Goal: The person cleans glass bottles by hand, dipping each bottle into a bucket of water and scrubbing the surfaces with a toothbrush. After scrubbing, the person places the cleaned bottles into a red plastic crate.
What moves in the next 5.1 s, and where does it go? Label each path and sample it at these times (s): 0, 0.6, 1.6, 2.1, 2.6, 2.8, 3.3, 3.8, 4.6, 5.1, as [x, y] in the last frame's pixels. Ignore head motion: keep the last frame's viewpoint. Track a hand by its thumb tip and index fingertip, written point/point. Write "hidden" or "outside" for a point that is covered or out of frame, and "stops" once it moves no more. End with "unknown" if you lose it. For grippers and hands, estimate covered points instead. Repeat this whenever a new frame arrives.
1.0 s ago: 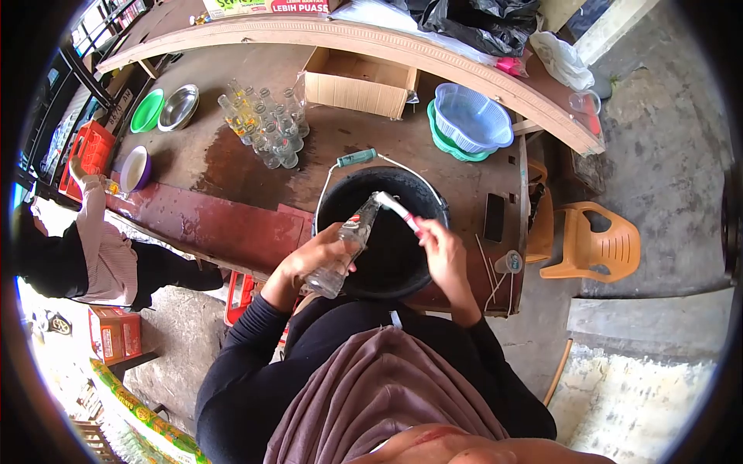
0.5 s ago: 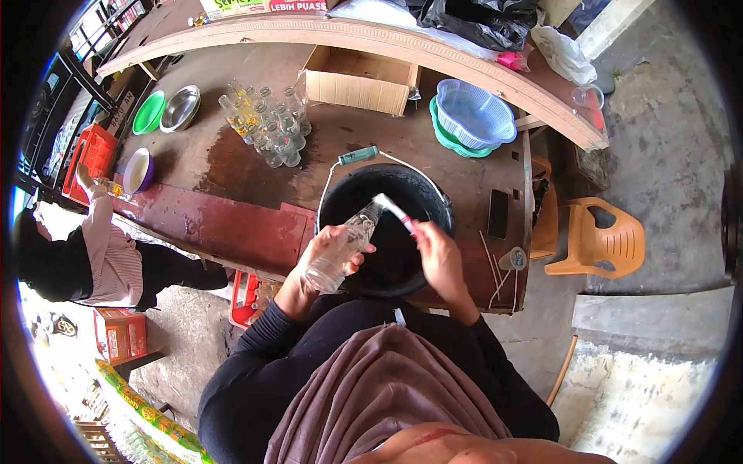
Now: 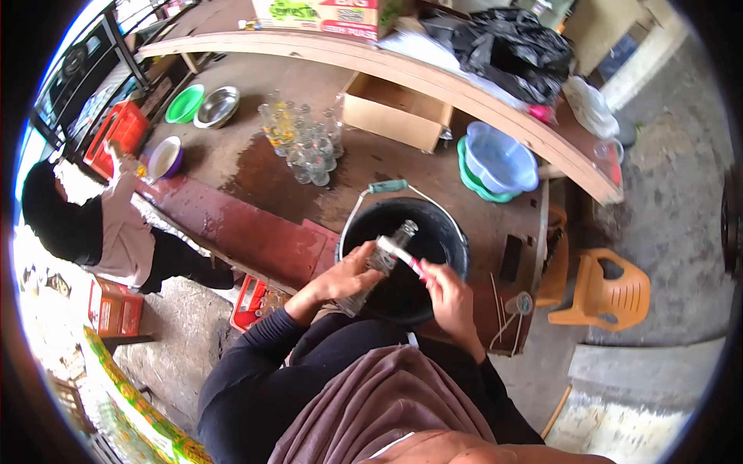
clear glass bottle: [375, 269] [388, 269] [366, 239] [358, 233] [359, 241] [358, 237] [380, 246] [357, 228] [388, 226] [382, 227]
pink and white toothbrush: [409, 260] [423, 246] [419, 259] [426, 252] [425, 255] [418, 253] [423, 257] [431, 251] [415, 258] [417, 242]
left hand: [376, 276]/[378, 240] [392, 288]/[392, 244] [389, 253]/[373, 222] [377, 242]/[360, 214] [372, 249]/[366, 226] [373, 248]/[369, 224] [389, 262]/[396, 245] [361, 223]/[355, 206] [401, 243]/[386, 221] [392, 239]/[380, 224]
right hand: [428, 274]/[425, 260] [438, 260]/[434, 248] [426, 277]/[421, 266] [436, 272]/[433, 260] [436, 272]/[433, 260] [432, 271]/[427, 258] [435, 264]/[429, 255] [444, 265]/[439, 254] [432, 269]/[424, 257] [430, 267]/[427, 246]

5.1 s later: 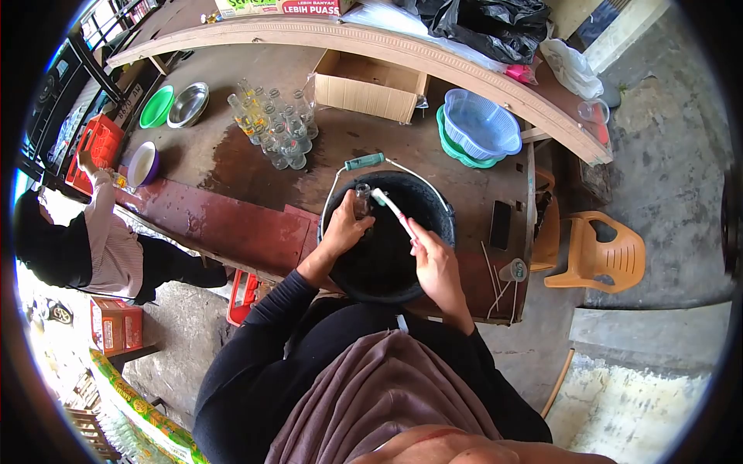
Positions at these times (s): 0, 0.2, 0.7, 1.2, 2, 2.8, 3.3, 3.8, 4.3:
clear glass bottle: [362, 204] [362, 213] [351, 227] [335, 230] [342, 237] [368, 220] [372, 220] [372, 215] [362, 217]
pink and white toothbrush: [399, 216] [400, 235] [378, 227] [382, 230] [373, 238] [402, 235] [388, 227] [415, 226] [404, 230]
left hand: [374, 215]/[361, 201] [372, 220]/[365, 201] [357, 231]/[356, 214] [334, 236]/[324, 224] [332, 243]/[339, 236] [376, 199]/[359, 197] [386, 200]/[371, 194] [367, 214]/[378, 201] [352, 214]/[347, 201]
right hand: [415, 241]/[410, 220] [417, 251]/[411, 234] [397, 253]/[391, 230] [400, 250]/[392, 230] [394, 255]/[385, 236] [423, 249]/[416, 236] [416, 233]/[400, 227] [431, 236]/[425, 226] [416, 246]/[410, 229]

